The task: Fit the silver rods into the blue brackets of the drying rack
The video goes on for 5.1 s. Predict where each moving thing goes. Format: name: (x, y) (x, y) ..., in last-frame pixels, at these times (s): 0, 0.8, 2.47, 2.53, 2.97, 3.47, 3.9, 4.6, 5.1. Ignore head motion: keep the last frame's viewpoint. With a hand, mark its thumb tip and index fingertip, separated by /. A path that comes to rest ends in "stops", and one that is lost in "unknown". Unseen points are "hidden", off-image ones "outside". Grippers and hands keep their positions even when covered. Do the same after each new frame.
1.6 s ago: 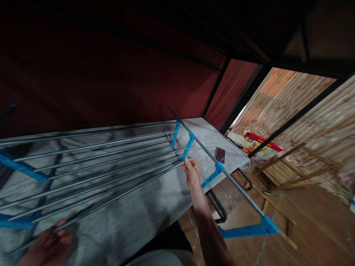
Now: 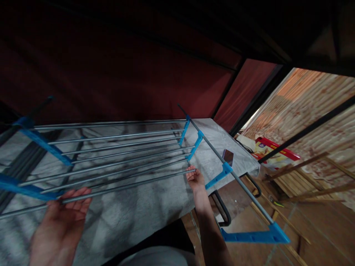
silver metal rod: (114, 190) (86, 175) (129, 190) (129, 190) (144, 184) (145, 188) stops
right hand: (193, 168)/(196, 168) (170, 185)/(169, 188) (186, 158)/(188, 157) (187, 159)/(189, 159) (192, 165)/(193, 166) (190, 170)/(190, 169) (190, 175)/(188, 172) (186, 174)/(187, 174) (185, 173)/(186, 173)

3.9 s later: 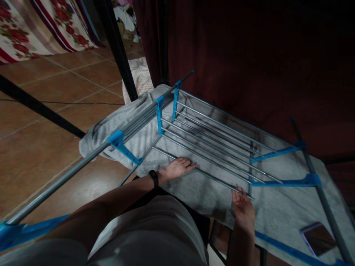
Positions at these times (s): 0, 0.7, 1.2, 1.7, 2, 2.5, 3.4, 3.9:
silver metal rod: (199, 170) (198, 169) (199, 168) (193, 167) (193, 167) (202, 173) (207, 176) (207, 176)
left hand: (183, 168)/(195, 165) (182, 168)/(194, 166) (180, 163)/(193, 161) (185, 167)/(184, 165) (187, 167)/(183, 164) (189, 167)/(184, 164) (185, 168)/(180, 164) (185, 167)/(183, 164)
right hand: (242, 196)/(242, 192) (241, 193)/(241, 193) (241, 191)/(240, 191) (256, 192)/(252, 190) (273, 198)/(269, 197) (278, 206)/(274, 216) unknown

